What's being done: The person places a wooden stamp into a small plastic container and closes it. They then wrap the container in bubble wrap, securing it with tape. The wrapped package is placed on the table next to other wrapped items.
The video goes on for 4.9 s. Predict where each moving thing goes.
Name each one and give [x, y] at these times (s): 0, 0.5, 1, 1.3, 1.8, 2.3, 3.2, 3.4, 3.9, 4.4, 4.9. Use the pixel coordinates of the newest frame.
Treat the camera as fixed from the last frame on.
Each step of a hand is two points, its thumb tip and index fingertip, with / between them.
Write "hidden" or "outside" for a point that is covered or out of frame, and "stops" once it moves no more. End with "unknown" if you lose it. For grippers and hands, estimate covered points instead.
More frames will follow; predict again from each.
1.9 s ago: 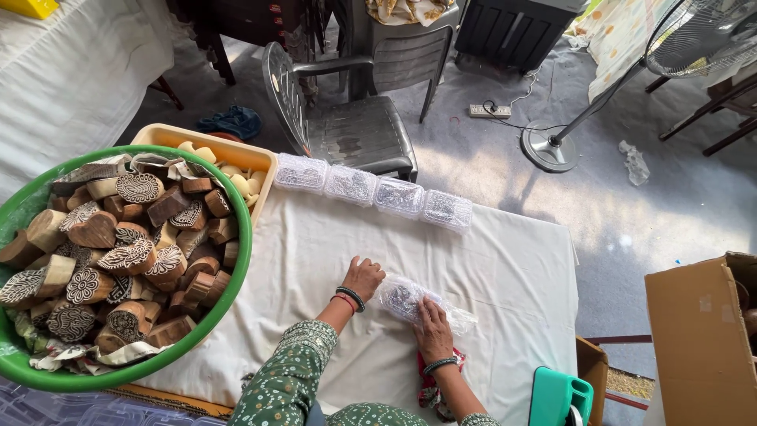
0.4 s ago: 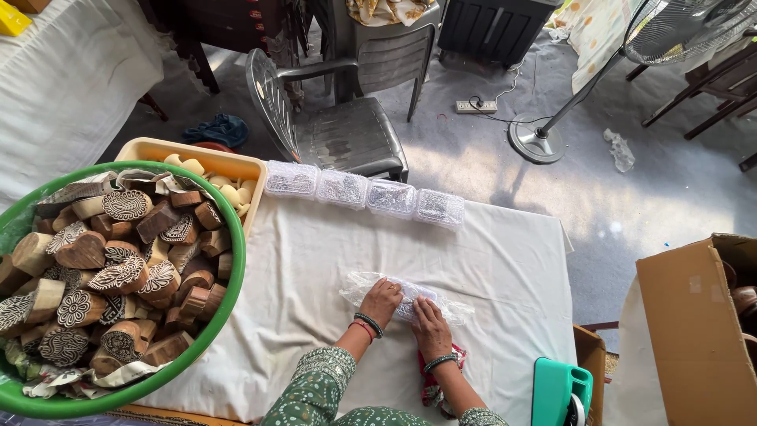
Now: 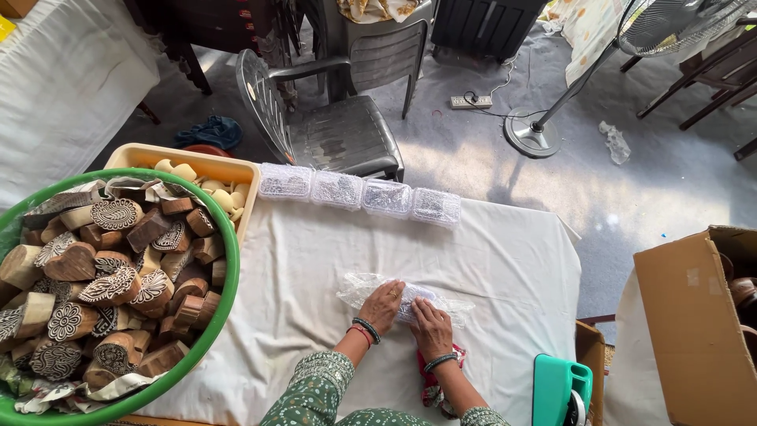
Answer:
left hand: [396, 303]/[399, 290] [400, 319]/[397, 292] [399, 321]/[400, 291] [400, 319]/[399, 290] [394, 318]/[394, 292] [393, 318]/[393, 291] [396, 317]/[395, 291] [395, 317]/[394, 290] [404, 317]/[403, 292] stops
right hand: [412, 325]/[413, 302] [411, 326]/[414, 304] [406, 327]/[408, 302] [413, 336]/[410, 307] [544, 422]/[546, 419] outside outside outside outside [440, 306]/[439, 310] [417, 290]/[423, 294]

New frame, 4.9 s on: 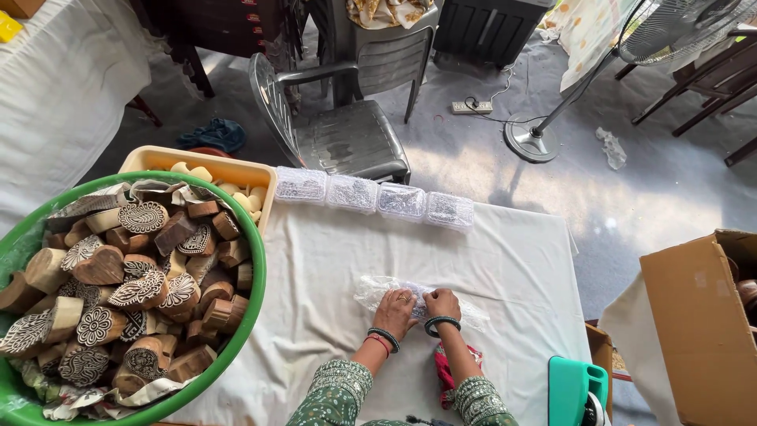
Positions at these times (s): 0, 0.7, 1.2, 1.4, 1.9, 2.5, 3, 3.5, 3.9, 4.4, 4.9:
left hand: [417, 322]/[414, 296] [414, 320]/[411, 293] [413, 323]/[410, 297] [432, 326]/[426, 295] [445, 304]/[447, 303] [438, 336]/[444, 324] [431, 341]/[447, 319] [431, 344]/[451, 314] [431, 338]/[445, 318] [431, 345]/[447, 321] [435, 338]/[451, 312]
right hand: [424, 294]/[429, 298] [453, 308]/[463, 319] [445, 322]/[452, 298] [461, 324]/[466, 310] [445, 337]/[447, 314] [474, 323]/[483, 324] [487, 318]/[487, 315] [456, 325]/[467, 318] [473, 331]/[475, 334] [457, 315]/[466, 310] [458, 311]/[461, 311]

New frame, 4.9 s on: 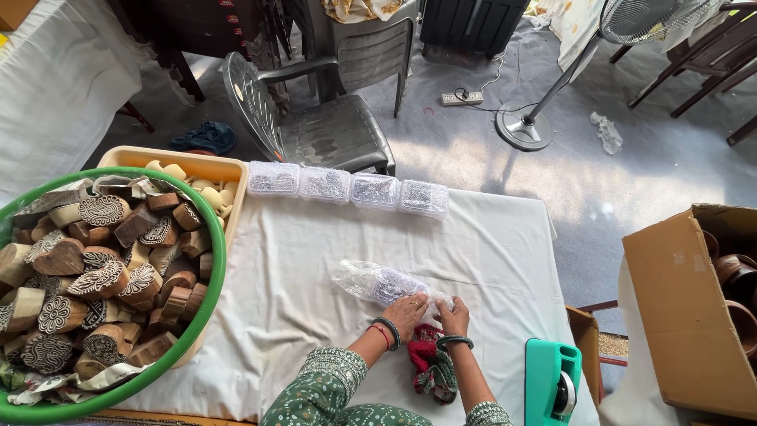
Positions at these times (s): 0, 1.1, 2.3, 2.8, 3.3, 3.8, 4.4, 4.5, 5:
left hand: [413, 326]/[428, 299] [405, 330]/[415, 300] [395, 314]/[408, 291] [393, 316]/[410, 293] [388, 320]/[409, 295] [389, 321]/[410, 296] [394, 333]/[406, 291] [392, 336]/[403, 297] [394, 334]/[401, 298]
right hand: [438, 298]/[441, 298] [430, 294]/[423, 294] [418, 324]/[420, 321] [414, 308]/[414, 306] [421, 328]/[414, 312] [416, 326]/[426, 319] [422, 318]/[422, 315] [420, 318]/[419, 313] [420, 306]/[417, 299]

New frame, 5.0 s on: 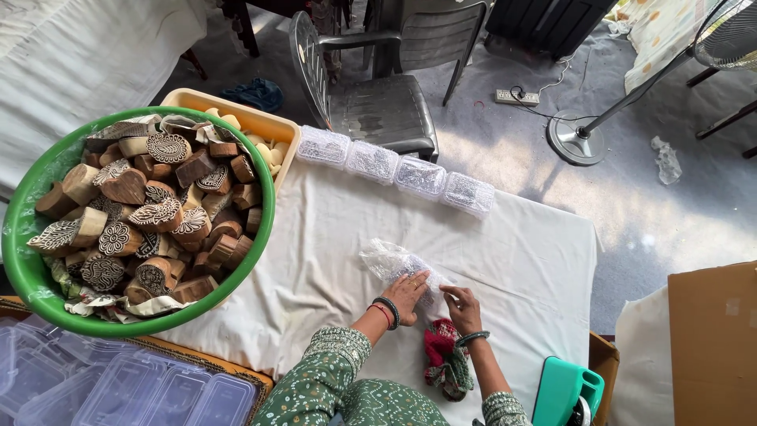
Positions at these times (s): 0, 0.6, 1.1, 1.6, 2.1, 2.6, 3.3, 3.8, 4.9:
small plastic container in bubble wrap: [409, 273] [411, 272] [415, 273] [408, 272] [411, 271] [413, 276] [411, 268] [416, 277] [425, 275]
left hand: [412, 315]/[425, 283] [416, 316]/[428, 282] [417, 319]/[430, 282] [428, 315]/[426, 279] [429, 305]/[431, 281] [423, 303]/[424, 272] [410, 291]/[418, 275] [388, 280]/[398, 265] [400, 254]/[404, 255]
right hand: [444, 294]/[441, 286] [444, 293]/[445, 281] [448, 304]/[447, 300] [431, 295]/[433, 276] [438, 291]/[446, 270] [425, 304]/[429, 279] [420, 296]/[419, 276] [415, 298]/[420, 273] [405, 293]/[408, 261]

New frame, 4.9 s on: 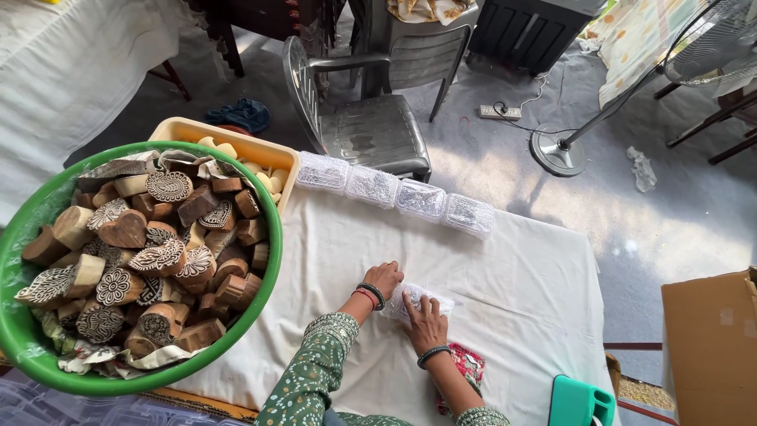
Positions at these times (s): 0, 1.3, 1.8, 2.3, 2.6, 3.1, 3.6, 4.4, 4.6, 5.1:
left hand: [393, 283]/[397, 283] [382, 303]/[382, 288] [377, 302]/[365, 275] [378, 289]/[375, 277] [381, 289]/[381, 278] [369, 291]/[380, 283] [389, 286]/[390, 280] [409, 275]/[402, 290] [391, 280]/[396, 279] [405, 313]/[405, 282]
right hand: [402, 324]/[404, 291] [403, 323]/[391, 292] [403, 317]/[389, 298] [401, 314]/[388, 293] [403, 315]/[388, 293] [404, 314]/[392, 286] [402, 319]/[392, 292] [411, 293]/[418, 293] [414, 294]/[418, 296] [417, 293]/[420, 297]

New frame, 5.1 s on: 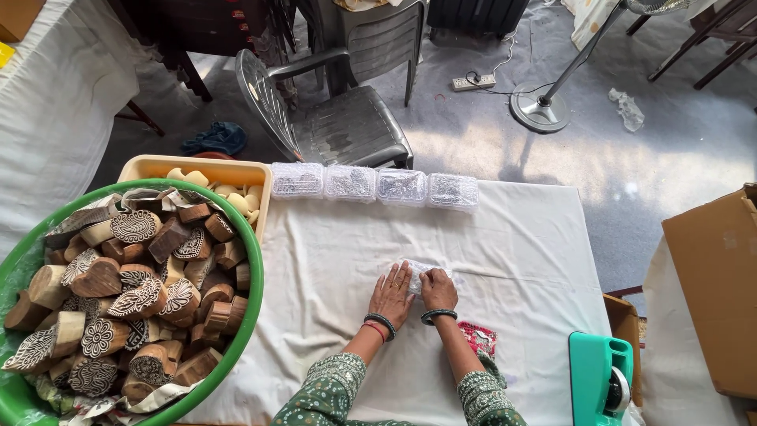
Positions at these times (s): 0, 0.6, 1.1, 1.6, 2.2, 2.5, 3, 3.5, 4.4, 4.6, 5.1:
left hand: [412, 294]/[408, 264] [429, 300]/[418, 264] [427, 304]/[421, 266] [416, 287]/[420, 274] [417, 291]/[419, 278] [420, 302]/[422, 278] [426, 310]/[426, 274] [424, 314]/[426, 277] [417, 308]/[419, 274] [411, 307]/[415, 274] [411, 307]/[412, 273]
right hand: [422, 272]/[426, 276] [435, 283]/[434, 269] [430, 281]/[427, 268] [426, 284]/[427, 269] [432, 286]/[427, 269] [430, 281]/[431, 264] [452, 288]/[455, 272] [434, 303]/[436, 281] [492, 355]/[494, 343] [582, 400]/[583, 395] [595, 409]/[588, 408]

